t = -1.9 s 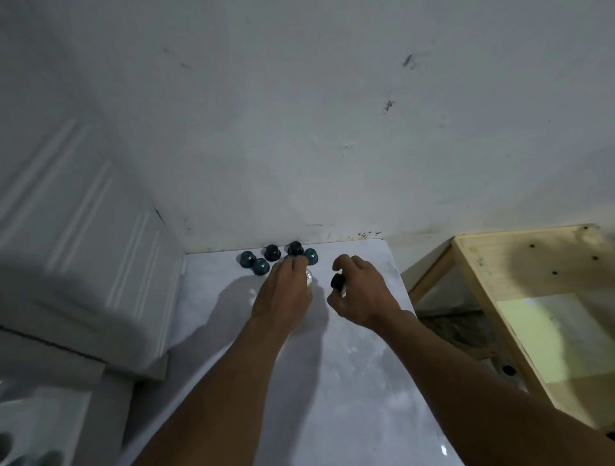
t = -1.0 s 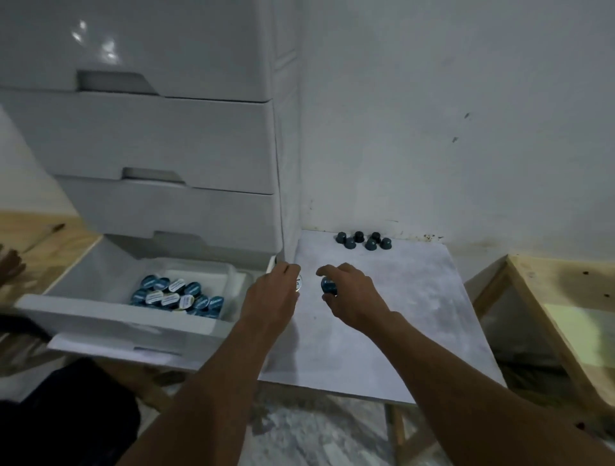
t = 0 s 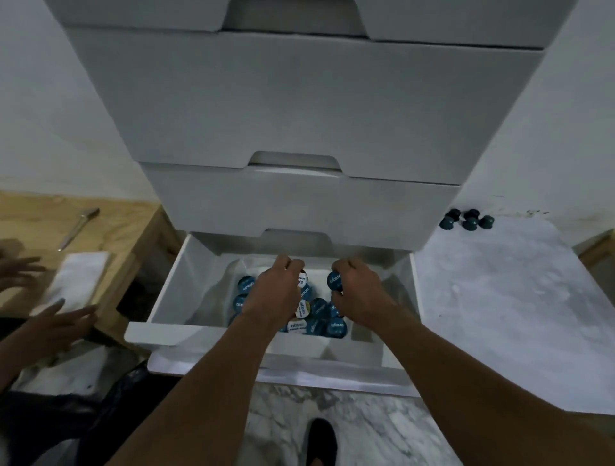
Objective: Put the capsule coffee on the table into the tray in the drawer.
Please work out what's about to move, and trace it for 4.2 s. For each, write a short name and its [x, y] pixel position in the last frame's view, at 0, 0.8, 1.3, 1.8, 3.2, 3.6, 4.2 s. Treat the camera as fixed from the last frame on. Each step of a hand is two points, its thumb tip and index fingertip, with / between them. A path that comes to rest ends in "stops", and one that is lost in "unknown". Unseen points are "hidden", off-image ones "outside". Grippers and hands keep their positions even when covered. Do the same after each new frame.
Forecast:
white-lidded coffee capsule: [302, 280] [322, 278] [321, 280] [320, 282] [319, 288] stops
left hand: [297, 283]/[301, 258] [315, 282]/[320, 263] [312, 283]/[318, 265] [311, 278]/[319, 270] [312, 269]/[309, 256] [391, 298]/[385, 281] [529, 254]/[514, 235]
right hand: [335, 290]/[334, 267] [339, 288]/[338, 272] [336, 285]/[335, 273] [336, 282]/[336, 275] [355, 271]/[352, 261] [435, 303]/[437, 293] [551, 267]/[552, 251]

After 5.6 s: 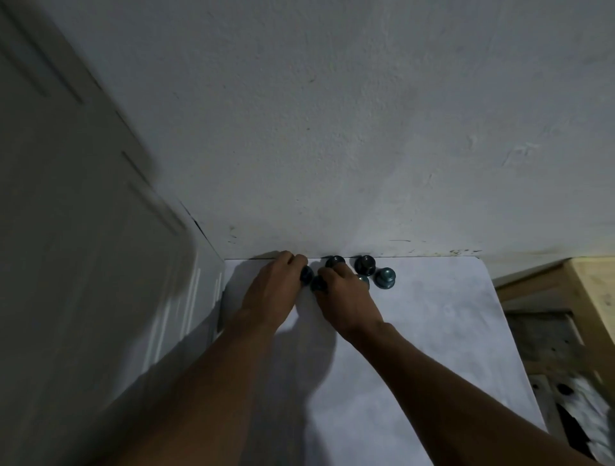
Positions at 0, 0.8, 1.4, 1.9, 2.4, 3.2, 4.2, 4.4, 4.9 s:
blue-lidded coffee capsule: [306, 275] [315, 423] outside outside outside outside outside outside outside
blue-lidded coffee capsule: [318, 283] [386, 413] outside outside outside outside outside outside outside
left hand: [297, 276]/[302, 266] [313, 417]/[295, 414] outside outside outside outside outside outside outside
right hand: [321, 282]/[319, 281] [383, 406]/[381, 381] outside outside outside outside outside outside outside

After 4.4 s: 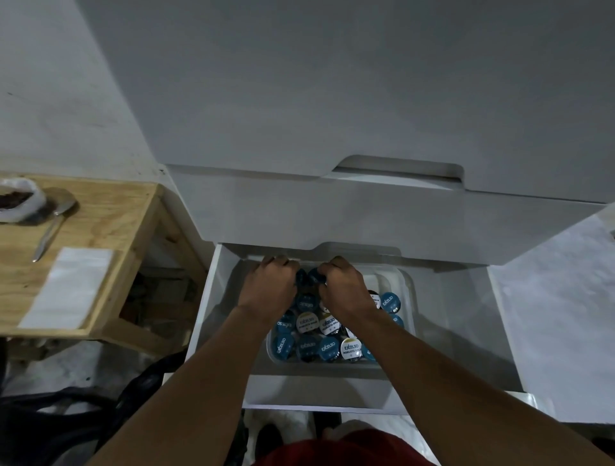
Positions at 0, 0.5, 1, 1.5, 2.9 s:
blue-lidded coffee capsule: [301, 278] [297, 278] [297, 278] [292, 279] [438, 313]
blue-lidded coffee capsule: [316, 277] [317, 278] [313, 278] [316, 280] [447, 311]
left hand: [292, 282]/[295, 267] [294, 279]/[288, 277] [286, 278]/[289, 270] [291, 279]/[286, 269] outside
right hand: [326, 282]/[319, 271] [326, 282]/[322, 278] [323, 284]/[316, 274] [324, 280]/[324, 266] outside

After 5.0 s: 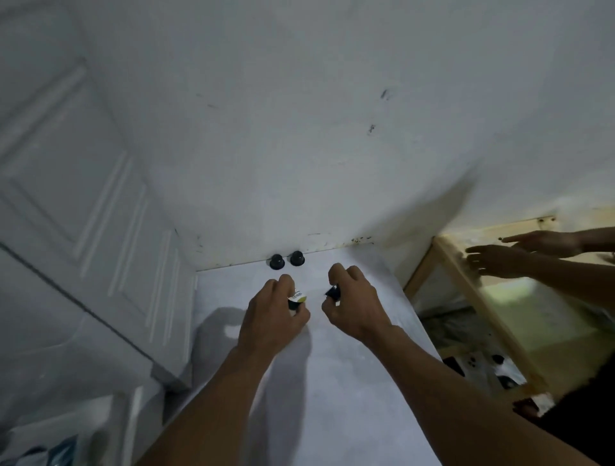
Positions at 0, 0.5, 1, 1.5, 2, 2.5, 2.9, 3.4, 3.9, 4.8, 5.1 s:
white-lidded coffee capsule: [296, 301] [253, 401] outside outside outside outside outside outside outside outside outside
white-lidded coffee capsule: [332, 293] [313, 385] outside outside outside [9, 445] [18, 443] [12, 445] [7, 453] [14, 446] [14, 446]
left hand: [303, 303]/[291, 297] [261, 424]/[250, 381] outside outside outside outside outside outside outside outside outside
right hand: [331, 299]/[333, 287] [313, 408]/[307, 369] outside outside outside outside/[12, 429] [13, 462]/[19, 440] [3, 451]/[23, 435] [10, 458]/[19, 442] outside/[19, 423] outside

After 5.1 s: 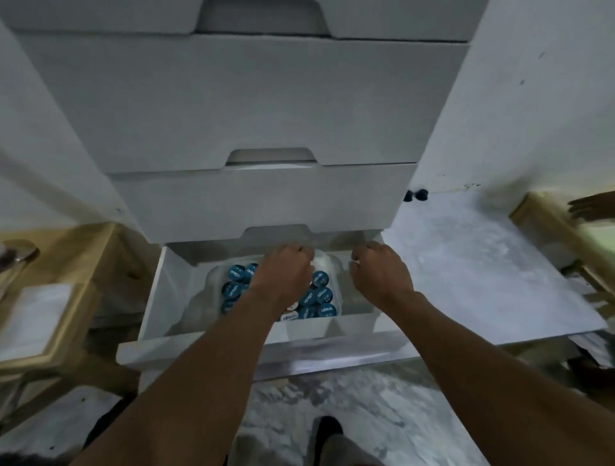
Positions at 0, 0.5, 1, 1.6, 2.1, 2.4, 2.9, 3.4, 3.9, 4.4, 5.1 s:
dark blue-lidded coffee capsule: [407, 196] [407, 196] [407, 196] [407, 196] [411, 196] [407, 200] [409, 198] [444, 194] [467, 239] [345, 271] [280, 268]
dark blue-lidded coffee capsule: [421, 195] [421, 195] [421, 195] [421, 195] [422, 195] [418, 199] [425, 198] [464, 188] [493, 232] [380, 264] [316, 263]
left hand: [310, 261]/[308, 253] [450, 246]/[443, 239] [484, 213]/[474, 206] [429, 184]/[425, 179] [417, 191]/[414, 188] [414, 195]/[408, 193] [418, 196]/[413, 188] [459, 191]/[453, 184] [491, 244]/[479, 224] [365, 282]/[350, 257] [286, 271]/[278, 248]
right hand: [357, 259]/[357, 258] [485, 250]/[487, 251] [518, 219]/[514, 216] [453, 191]/[450, 188] [433, 191]/[428, 187] [422, 195]/[422, 194] [428, 192]/[426, 187] [474, 187]/[475, 180] [511, 241]/[504, 222] [390, 274]/[380, 253] [315, 272]/[313, 248]

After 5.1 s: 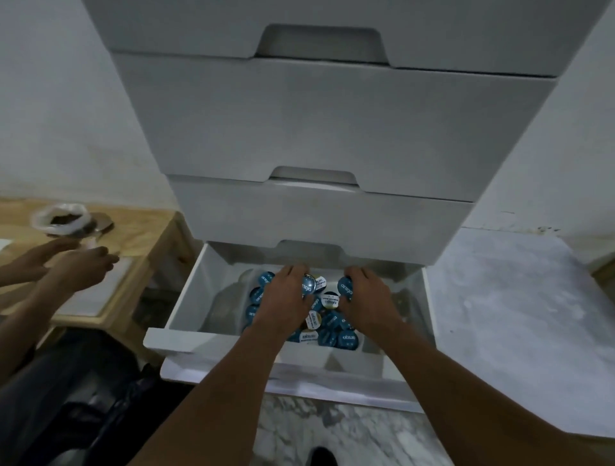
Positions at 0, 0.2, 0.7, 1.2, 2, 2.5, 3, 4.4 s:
dark blue-lidded coffee capsule: [307, 284] [315, 283] [331, 273] [337, 276] [332, 278] [331, 280] [332, 280] [314, 314]
dark blue-lidded coffee capsule: [345, 286] [346, 286] [357, 277] [352, 281] [350, 281] [348, 284] [347, 283] [331, 318]
left hand: [311, 290]/[308, 265] [317, 291]/[315, 267] [332, 282]/[333, 262] [331, 284]/[333, 263] [330, 285]/[331, 266] [331, 285]/[328, 272] [326, 280]/[325, 278] [254, 399]/[257, 370]
right hand: [341, 297]/[344, 271] [343, 296]/[346, 272] [353, 286]/[361, 267] [354, 292]/[355, 280] [350, 290]/[350, 274] [349, 293]/[350, 278] [353, 288]/[354, 285] [316, 403]/[334, 363]

